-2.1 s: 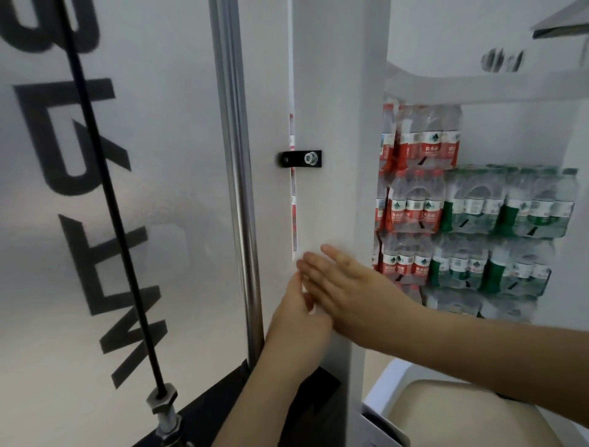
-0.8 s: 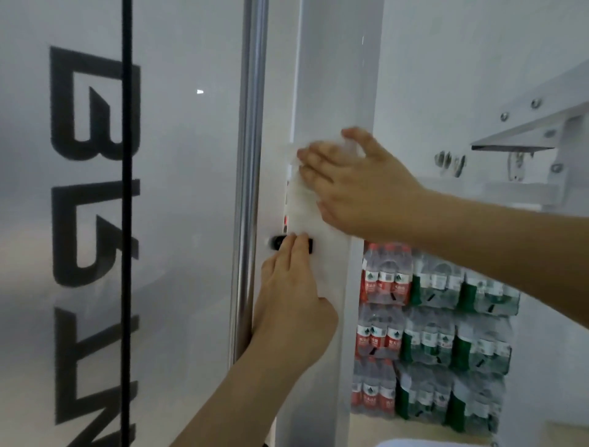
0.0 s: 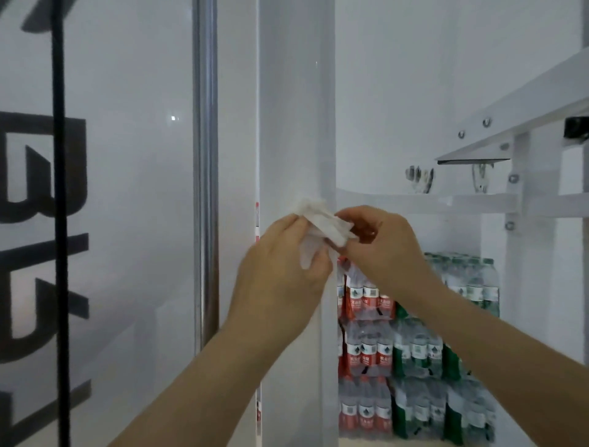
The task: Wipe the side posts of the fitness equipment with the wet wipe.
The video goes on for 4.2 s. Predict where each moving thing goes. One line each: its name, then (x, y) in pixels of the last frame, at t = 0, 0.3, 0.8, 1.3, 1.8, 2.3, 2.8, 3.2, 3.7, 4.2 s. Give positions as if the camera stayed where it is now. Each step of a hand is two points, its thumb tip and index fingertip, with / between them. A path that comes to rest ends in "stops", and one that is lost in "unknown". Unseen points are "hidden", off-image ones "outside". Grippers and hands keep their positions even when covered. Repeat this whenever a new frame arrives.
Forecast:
white wet wipe: (321, 228) (349, 228) (324, 204) (314, 269) (319, 322) (310, 414) outside outside outside outside
left hand: (327, 240)/(326, 202) (311, 216)/(313, 209) (304, 211)/(282, 200) (337, 277)/(278, 229) (330, 378)/(282, 315) (307, 431)/(293, 361) outside/(296, 391) outside outside outside
right hand: (325, 233)/(326, 221) (375, 224)/(352, 239) (347, 200)/(350, 186) (332, 280)/(322, 274) (296, 313)/(310, 310) (286, 427)/(319, 384) outside/(315, 436) outside outside outside

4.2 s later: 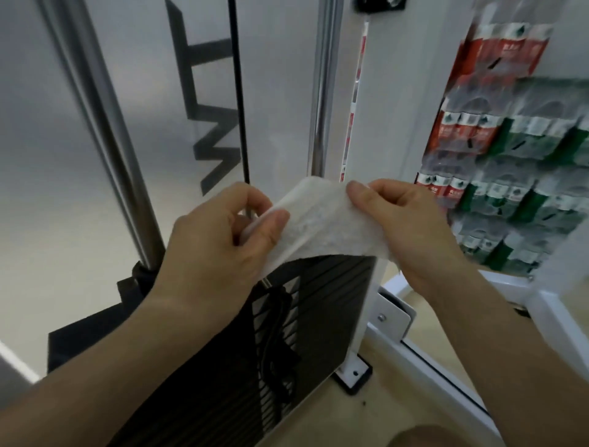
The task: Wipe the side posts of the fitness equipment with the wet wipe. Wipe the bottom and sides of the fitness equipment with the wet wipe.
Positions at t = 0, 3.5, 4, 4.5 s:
white wet wipe: (320, 221) hidden outside outside

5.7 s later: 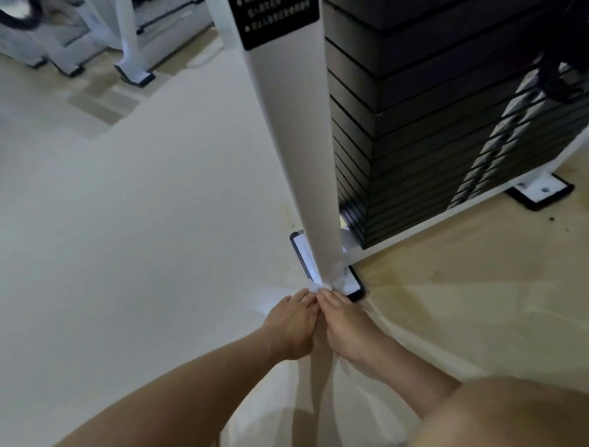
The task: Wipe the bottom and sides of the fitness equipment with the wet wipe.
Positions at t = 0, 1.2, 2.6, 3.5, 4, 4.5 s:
white wet wipe: (318, 288) (290, 252) (298, 253) (299, 257) (310, 283) (326, 295)
left hand: (311, 329)/(326, 293) (270, 245)/(301, 238) (274, 266)/(297, 256) (279, 260)/(295, 248) (292, 291)/(312, 273) (289, 296)/(319, 284)
right hand: (330, 317)/(316, 284) (297, 284)/(301, 263) (286, 287)/(302, 251) (290, 295)/(307, 265) (304, 313)/(315, 277) (333, 300)/(360, 278)

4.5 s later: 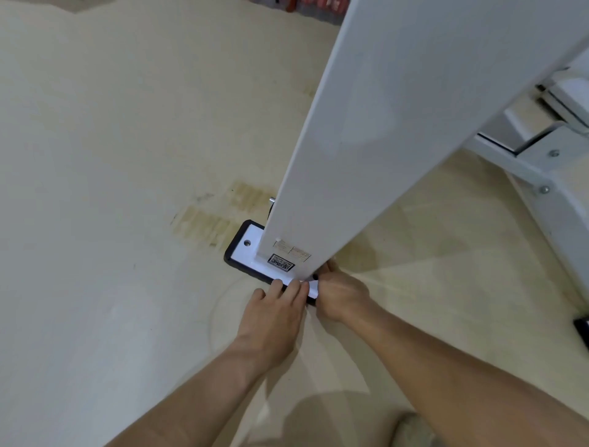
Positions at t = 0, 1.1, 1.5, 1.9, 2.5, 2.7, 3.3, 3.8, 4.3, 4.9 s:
white wet wipe: (311, 289) (296, 284) (274, 293) (280, 297) (254, 274) (249, 292) (277, 269) (286, 261) (304, 247) (318, 208)
left hand: (283, 319)/(299, 284) (304, 300)/(306, 293) (257, 278)/(252, 272) (247, 257)/(249, 255) (211, 266)/(214, 238) (206, 289)/(224, 268) (234, 215)/(237, 230) (250, 226)/(248, 223) (288, 239)/(281, 211) (315, 201)/(301, 163)
right hand: (318, 289)/(320, 254) (300, 302)/(288, 305) (299, 294)/(287, 296) (271, 310)/(272, 296) (294, 272)/(288, 270) (288, 289)/(298, 279) (299, 284)/(305, 302) (320, 270)/(318, 263) (323, 258)/(337, 231) (317, 209)/(353, 184)

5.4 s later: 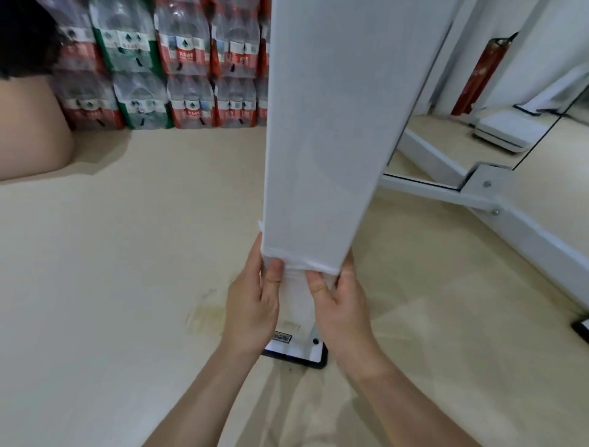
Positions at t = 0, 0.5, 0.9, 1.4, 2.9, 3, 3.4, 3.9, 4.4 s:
white wet wipe: (296, 262) (309, 251) (346, 101) outside hidden hidden hidden hidden hidden
left hand: (281, 251)/(280, 225) (301, 238)/(283, 209) (323, 81)/(302, 58) outside unknown
right hand: (307, 263)/(332, 227) (310, 250)/(347, 212) (348, 94)/(432, 51) outside unknown

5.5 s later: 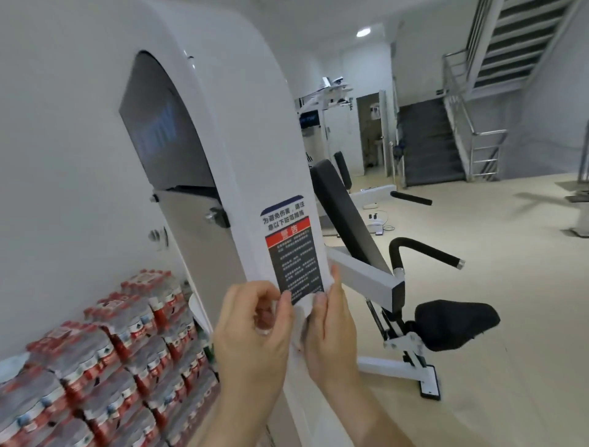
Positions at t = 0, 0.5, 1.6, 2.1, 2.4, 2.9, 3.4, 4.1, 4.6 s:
white wet wipe: (302, 318) (242, 271) (170, 99) (165, 169) (144, 113) (121, 144) (149, 160) (163, 161) (200, 206)
left hand: (287, 297)/(284, 298) (230, 269)/(243, 260) (190, 242)/(197, 198) (191, 199)/(166, 155) (163, 192)/(166, 165) (128, 169)/(132, 165) (129, 179)/(136, 171) (167, 193)/(167, 169) (190, 227)/(179, 199)
right hand: (315, 291)/(327, 258) (240, 241)/(292, 190) (124, 40)/outside (132, 135)/(109, 82) (109, 78)/(97, 20) (119, 140)/(101, 105) (146, 162)/(138, 131) (161, 160)/(150, 122) (196, 218)/(187, 182)

